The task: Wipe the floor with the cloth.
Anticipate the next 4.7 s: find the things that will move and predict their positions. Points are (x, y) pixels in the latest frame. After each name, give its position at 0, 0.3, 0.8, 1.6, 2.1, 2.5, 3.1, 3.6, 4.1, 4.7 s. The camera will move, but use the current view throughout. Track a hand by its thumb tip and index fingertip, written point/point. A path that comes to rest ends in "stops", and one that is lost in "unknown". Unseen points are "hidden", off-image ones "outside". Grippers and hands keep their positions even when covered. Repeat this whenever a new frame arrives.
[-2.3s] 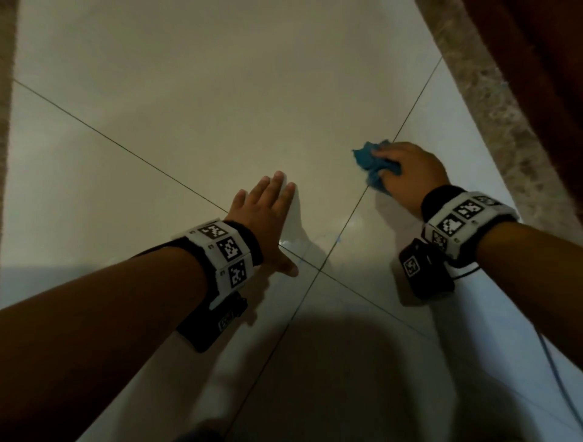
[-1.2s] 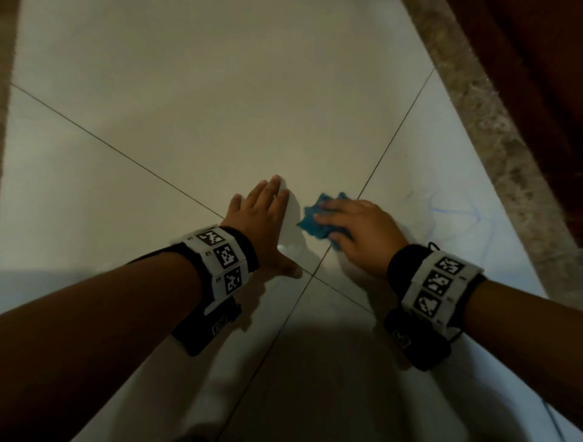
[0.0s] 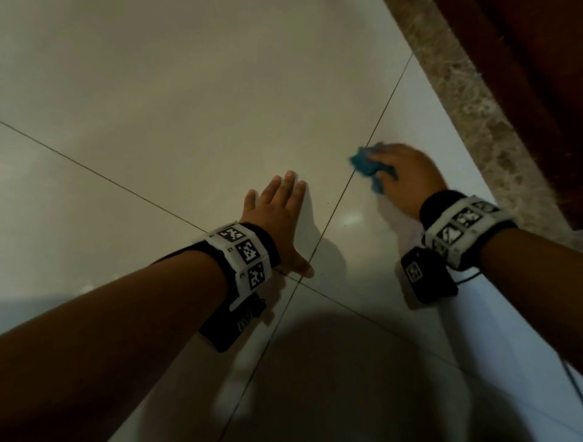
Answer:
blue cloth: (370, 164) (327, 209) (319, 225) (363, 187) (348, 210) (363, 196) (396, 187) (407, 183) (443, 182) (435, 194)
left hand: (312, 273)/(300, 178) (314, 272)/(301, 178) (314, 272)/(301, 179) (347, 263)/(328, 173) stops
right hand: (382, 175)/(370, 155) (344, 225)/(325, 208) (337, 240)/(317, 225) (373, 203)/(358, 184) (364, 225)/(346, 206) (377, 211)/(362, 192) (413, 199)/(399, 178) (420, 197)/(406, 176) (451, 196)/(438, 175) (438, 212)/(427, 190)

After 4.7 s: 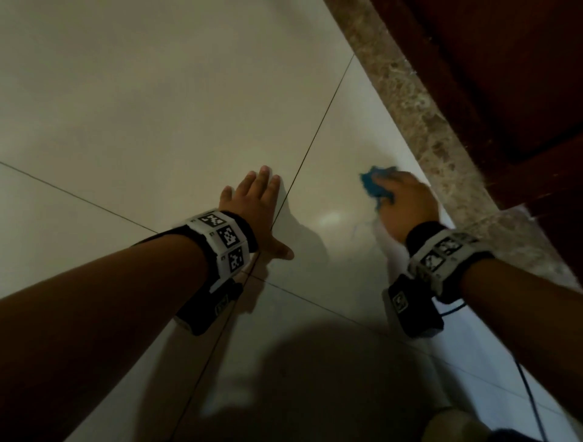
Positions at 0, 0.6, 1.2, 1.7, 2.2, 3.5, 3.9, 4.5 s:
blue cloth: (378, 183) (346, 196) (328, 211) (370, 182) (386, 165) (162, 218) (123, 233) outside
left hand: (294, 255)/(275, 172) (295, 255)/(275, 172) (296, 255)/(275, 174) (296, 254)/(275, 175) (287, 257)/(265, 178) (135, 345)/(59, 278) (102, 398)/(14, 351) (50, 422)/outside
right hand: (381, 200)/(372, 180) (357, 216)/(342, 195) (341, 232)/(326, 207) (370, 200)/(361, 179) (392, 177)/(383, 157) (174, 244)/(168, 229) (135, 242)/(127, 224) outside

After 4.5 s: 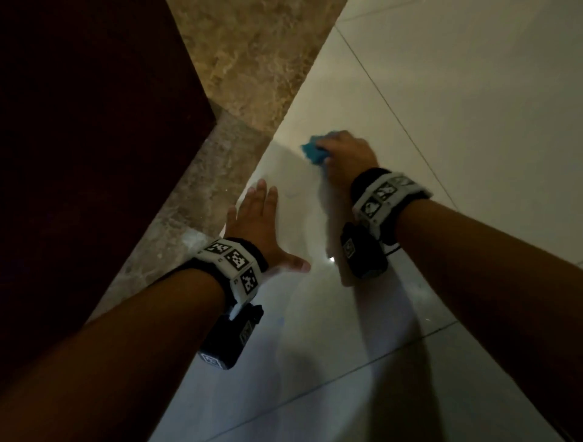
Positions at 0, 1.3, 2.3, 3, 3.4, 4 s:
blue cloth: (318, 149) (288, 204) (321, 195) (375, 166) (329, 208) (373, 185)
left hand: (308, 266)/(271, 185) (308, 265)/(269, 183) (316, 270)/(284, 185) (314, 277)/(285, 185) (316, 277)/(292, 188) (326, 288)/(295, 194)
right hand: (307, 158)/(313, 149) (300, 212)/(282, 195) (330, 197)/(322, 179) (378, 182)/(371, 163) (341, 212)/(327, 194) (383, 205)/(370, 182)

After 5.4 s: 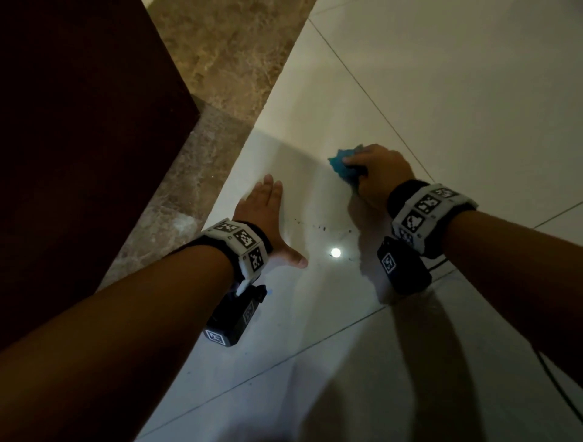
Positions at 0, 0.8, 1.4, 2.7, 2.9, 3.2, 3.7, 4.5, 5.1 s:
blue cloth: (347, 164) (351, 185) (394, 172) (402, 201) (404, 202) (417, 189) (391, 178) (411, 228) (443, 237)
left hand: (306, 262)/(276, 177) (317, 266)/(301, 175) (333, 278)/(325, 186) (333, 278)/(326, 186) (332, 278)/(325, 186) (335, 279)/(326, 187) (347, 281)/(341, 188) (384, 275)/(400, 184) (397, 281)/(410, 190)
right hand: (349, 184)/(341, 162) (365, 201)/(353, 182) (398, 197)/(390, 173) (414, 213)/(395, 193) (407, 220)/(396, 200) (422, 206)/(409, 187) (395, 200)/(390, 174) (414, 251)/(407, 225) (450, 260)/(437, 237)

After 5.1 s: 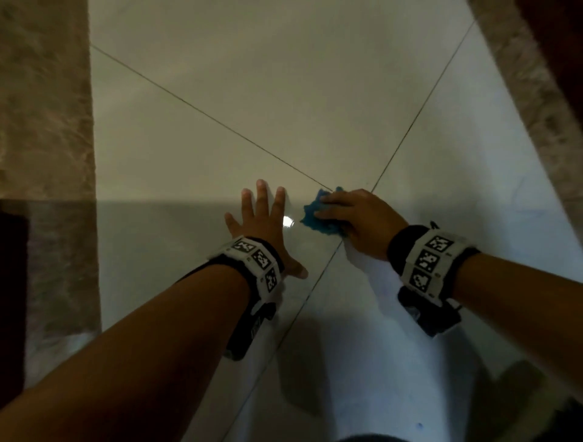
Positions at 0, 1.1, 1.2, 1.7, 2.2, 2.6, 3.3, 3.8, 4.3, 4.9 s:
blue cloth: (324, 213) (325, 197) (337, 176) (337, 172) (326, 205) (385, 169) (342, 229) (353, 216) (381, 195) (412, 181)
left hand: (305, 274)/(279, 187) (307, 274)/(284, 181) (306, 275)/(284, 181) (305, 275)/(284, 181) (306, 276)/(283, 181) (333, 280)/(324, 186) (334, 279)/(324, 184) (333, 280)/(324, 184) (331, 279)/(325, 184) (387, 253)/(375, 166)
right hand: (339, 231)/(321, 216) (338, 207)/(324, 194) (342, 188)/(334, 177) (341, 191)/(333, 175) (338, 225)/(322, 206) (395, 187)/(382, 172) (357, 242)/(336, 227) (369, 221)/(349, 208) (395, 211)/(381, 193) (418, 196)/(407, 182)

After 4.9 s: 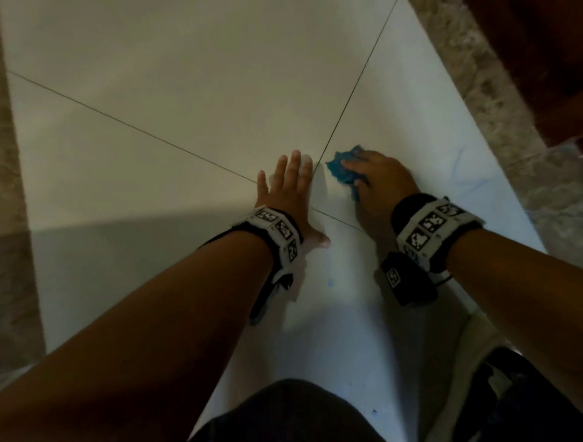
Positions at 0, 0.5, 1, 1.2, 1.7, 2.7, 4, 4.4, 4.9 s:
blue cloth: (346, 167) (363, 165) (352, 179) (343, 200) (343, 204) (401, 149) (417, 156) (413, 160) (441, 146)
left hand: (329, 243)/(307, 157) (330, 245)/(315, 159) (329, 247)/(320, 159) (330, 250)/(321, 160) (330, 249)/(321, 159) (330, 249)/(320, 159) (331, 249)/(322, 158) (377, 248)/(373, 155) (375, 250)/(377, 161)
right hand: (354, 182)/(344, 168) (372, 181)/(359, 167) (366, 201)/(348, 181) (365, 212)/(342, 196) (360, 216)/(342, 198) (402, 163)/(393, 146) (417, 171)/(412, 155) (421, 176)/(411, 159) (446, 163)/(437, 146)

